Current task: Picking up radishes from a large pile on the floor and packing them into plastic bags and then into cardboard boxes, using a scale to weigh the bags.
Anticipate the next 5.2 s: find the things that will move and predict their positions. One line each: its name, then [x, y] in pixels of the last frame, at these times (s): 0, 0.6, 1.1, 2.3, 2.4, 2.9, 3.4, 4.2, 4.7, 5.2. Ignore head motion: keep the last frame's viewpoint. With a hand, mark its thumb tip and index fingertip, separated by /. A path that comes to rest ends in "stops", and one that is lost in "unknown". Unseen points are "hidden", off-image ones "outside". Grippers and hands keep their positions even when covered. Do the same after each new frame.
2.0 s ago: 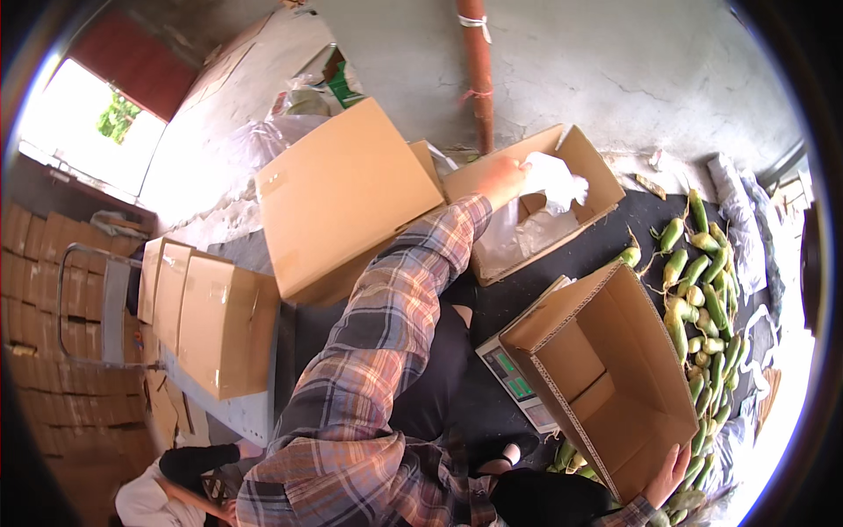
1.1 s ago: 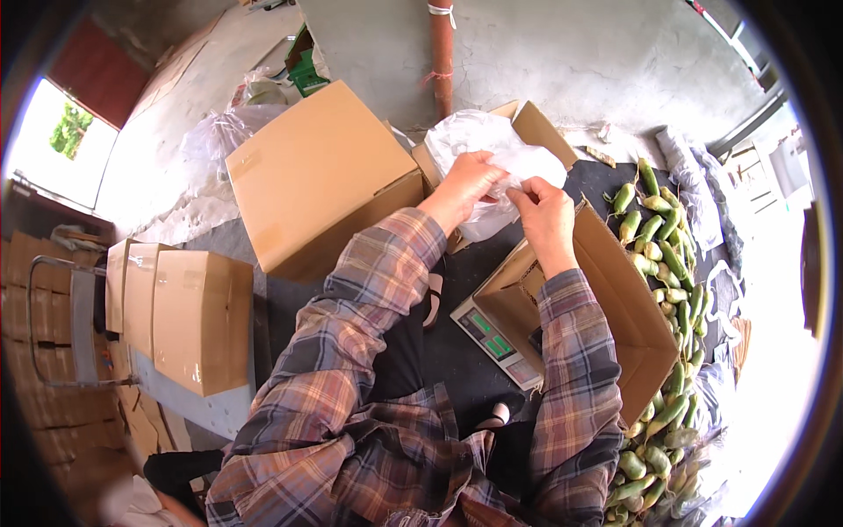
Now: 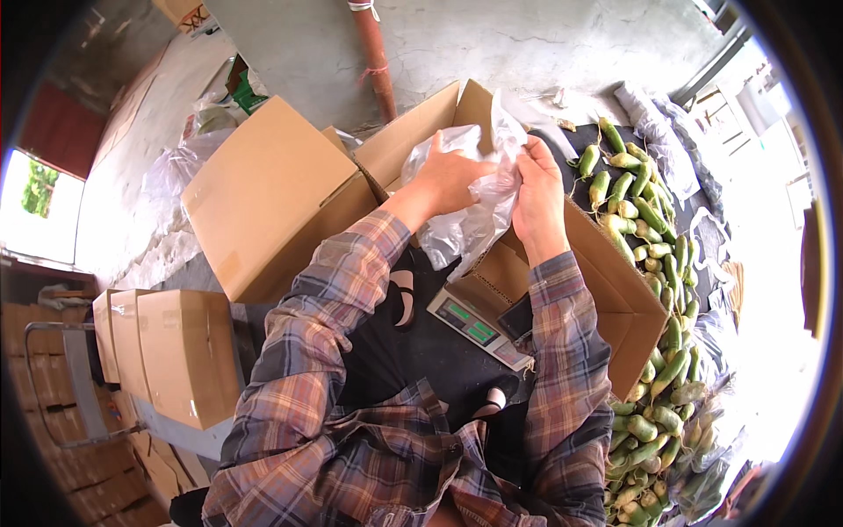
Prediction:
clear plastic bag: [472, 198] [522, 217] [508, 226] [600, 291] [608, 305] [584, 343] [574, 334] [563, 374] [623, 337] [656, 319]
left hand: [477, 194]/[491, 170] [464, 152]/[472, 130] [504, 239]/[536, 186] [583, 278]/[620, 237] [584, 297]/[618, 269] [514, 355]/[515, 349] [526, 377]/[497, 374] [499, 322]/[470, 336] [535, 308]/[566, 257] [569, 146]/[594, 92]
right hand: [517, 151]/[512, 139] [603, 186]/[597, 172] [562, 189]/[554, 172] [677, 300]/[667, 266] [688, 311]/[677, 274] [655, 334]/[662, 321] [508, 393]/[524, 384] [611, 368]/[615, 379] [702, 379]/[700, 356] [752, 367]/[754, 351]

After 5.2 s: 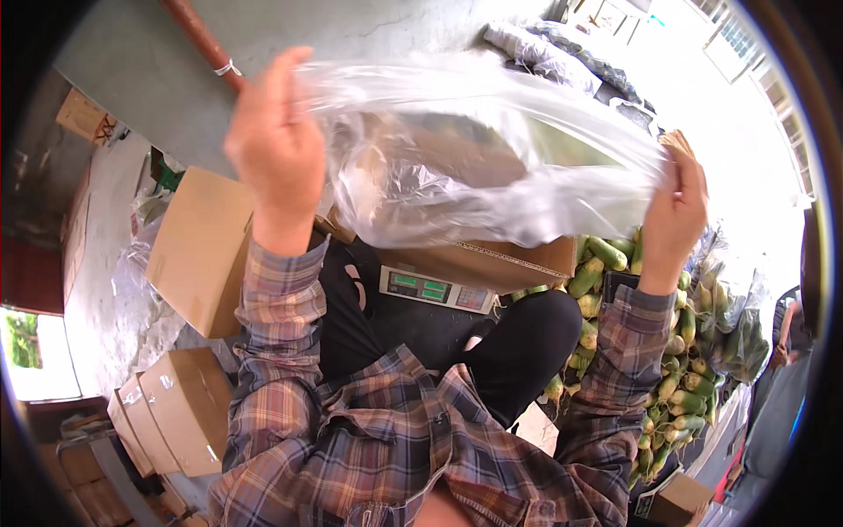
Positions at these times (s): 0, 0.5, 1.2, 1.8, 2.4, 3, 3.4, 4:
clear plastic bag: [474, 155] [490, 156] [481, 159] [457, 225] [419, 202] [437, 213] [431, 209] [458, 222]
left hand: [307, 88]/[297, 51] [330, 188]/[347, 157] [347, 273]/[362, 232] [303, 222]/[322, 197] [314, 186]/[332, 159] [421, 200]/[430, 159] [432, 203]/[442, 163] [399, 199]/[403, 180]
right hand: [675, 163]/[668, 149] [651, 228]/[652, 176] [507, 149]/[496, 130] [541, 249]/[521, 236] [474, 243]/[457, 206] [432, 253]/[425, 246] [418, 239]/[416, 236] [607, 210]/[606, 192]

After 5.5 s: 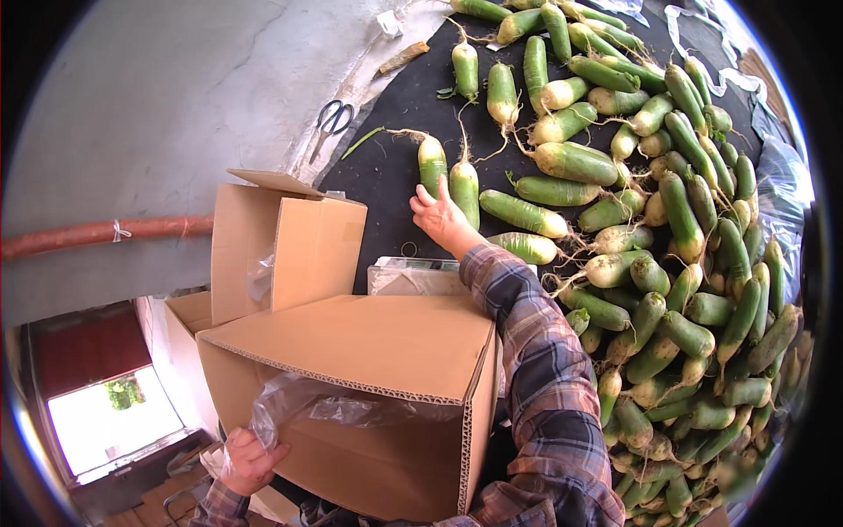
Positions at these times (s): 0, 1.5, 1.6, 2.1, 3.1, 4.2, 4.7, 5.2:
clear plastic bag: [323, 402] [395, 412] [383, 421] [321, 454] [335, 417] [391, 376] [392, 381] [385, 399]
green radish: hidden [651, 382] [650, 377] [717, 420] [445, 340] [431, 382] stops
green radish: hidden hidden hidden hidden hidden [673, 379] [681, 380] [700, 389]
left hand: [271, 463]/[287, 449] [308, 452]/[302, 437] [308, 456]/[295, 434] [266, 438]/[250, 393] [273, 419]/[258, 378] [255, 379]/[232, 333] [256, 383]/[232, 337] [259, 386]/[237, 341]
right hand: [426, 223]/[421, 216] [641, 395]/[667, 377] [643, 394]/[665, 376] [696, 443]/[738, 407] [459, 345]/[457, 333] [619, 386]/[619, 382] [646, 406]/[648, 401] [748, 446]/[747, 428]

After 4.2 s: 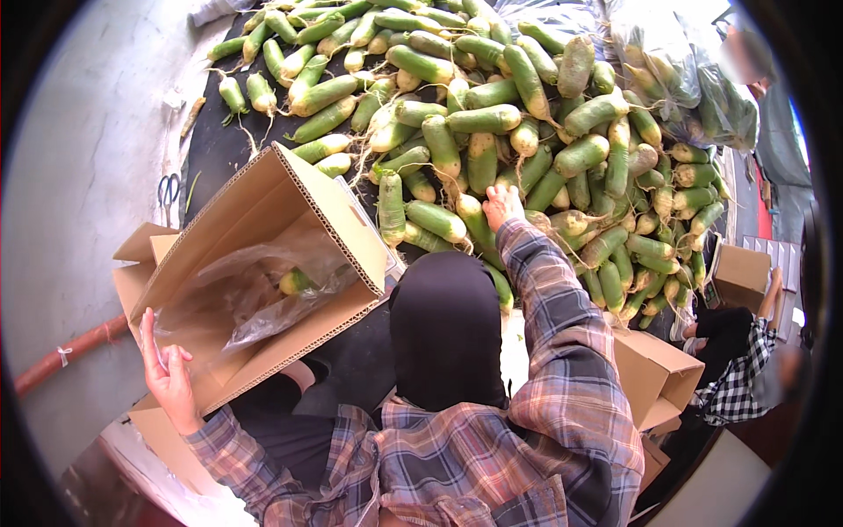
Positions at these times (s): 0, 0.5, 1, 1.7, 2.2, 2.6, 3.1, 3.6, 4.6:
clear plastic bag: [263, 292] [262, 291] [256, 296] [213, 337] [218, 326] [230, 320] [254, 292] [246, 293] [241, 290]
green radish: [531, 171] [537, 165] [544, 149] [174, 326] [223, 294] [252, 276] [279, 261] stops
left hand: [174, 348]/[145, 317] [174, 349]/[144, 316] [175, 345]/[146, 312] [188, 356]/[155, 314] [199, 380]/[168, 332] [178, 359]/[157, 325] [158, 346]/[142, 322] [153, 344]/[142, 323] [152, 342]/[144, 324]
right hand: [490, 212]/[489, 210] [514, 198]/[513, 194] [618, 122]/[598, 114] [128, 312]/[146, 316] [285, 291]/[285, 285] [236, 295]/[234, 281] [585, 199]/[583, 189] [525, 268]/[524, 263] [567, 149]/[577, 159]

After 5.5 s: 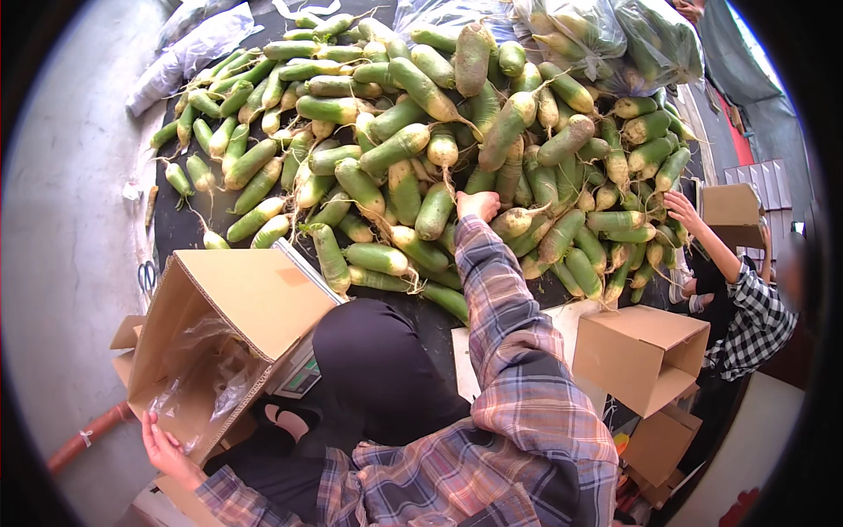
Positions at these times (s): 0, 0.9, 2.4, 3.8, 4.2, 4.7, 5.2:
clear plastic bag: [211, 369] [215, 363] [188, 405] [228, 367] [221, 392] [214, 397] [212, 390]
long green radish: [507, 129] [482, 246] [243, 367] [263, 345] stops
green radish: [329, 257] [329, 257] [329, 257] [329, 257] [332, 260] [343, 238] [332, 214]
left hand: [153, 423]/[145, 410] [152, 420]/[145, 406] [175, 440]/[147, 409] [156, 441]/[140, 424] stops
right hand: [463, 194]/[492, 198] [496, 279]/[483, 249] [286, 350]/[252, 340] [429, 252]/[428, 247] [331, 238]/[332, 229] [360, 217]/[373, 216] [517, 249]/[519, 258]

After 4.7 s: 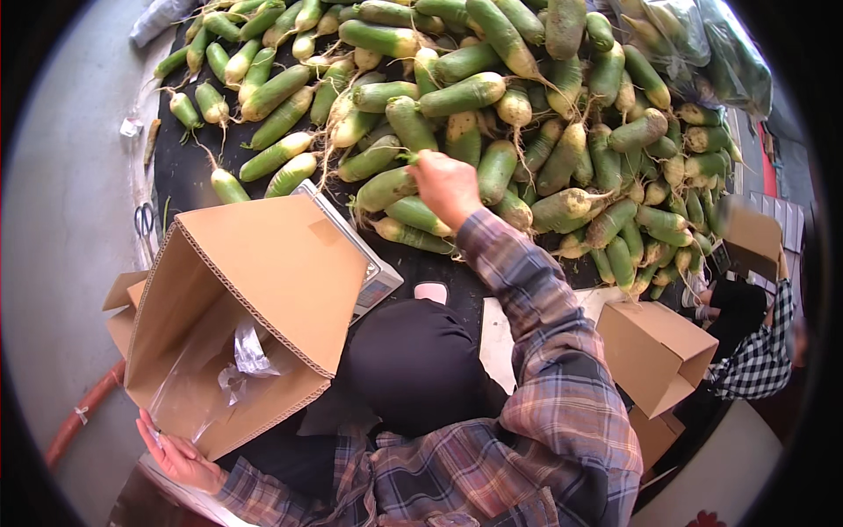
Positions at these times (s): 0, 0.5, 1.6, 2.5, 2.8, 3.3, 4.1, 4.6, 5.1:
clear plastic bag: [221, 369] [219, 360] [246, 342] [200, 395] [202, 391] [230, 328] [238, 376] [244, 328] [207, 369]
green radish: [387, 188] [375, 157] [375, 157] [375, 157] [375, 157] [375, 157] hidden hidden hidden
green radish: hidden [571, 206] [547, 179] [233, 357] [249, 338] [277, 305] stops
green radish: [275, 155] [275, 155] [275, 155] [275, 155] [275, 155] [275, 155] [275, 155] [285, 142] [46, 236]
left hand: [159, 435]/[139, 417] [155, 430]/[136, 411] [164, 425]/[139, 408] [182, 429]/[143, 404] [180, 429]/[145, 407] [169, 432]/[146, 412] [180, 455]/[160, 439] [183, 444]/[158, 425] [189, 430]/[146, 404]
right hand: [413, 166]/[427, 167] [563, 226]/[563, 236] [531, 201]/[558, 180] [258, 343]/[234, 329] [225, 340]/[220, 329] [382, 150]/[374, 130] [321, 136]/[323, 134] [288, 128]/[294, 119] unknown

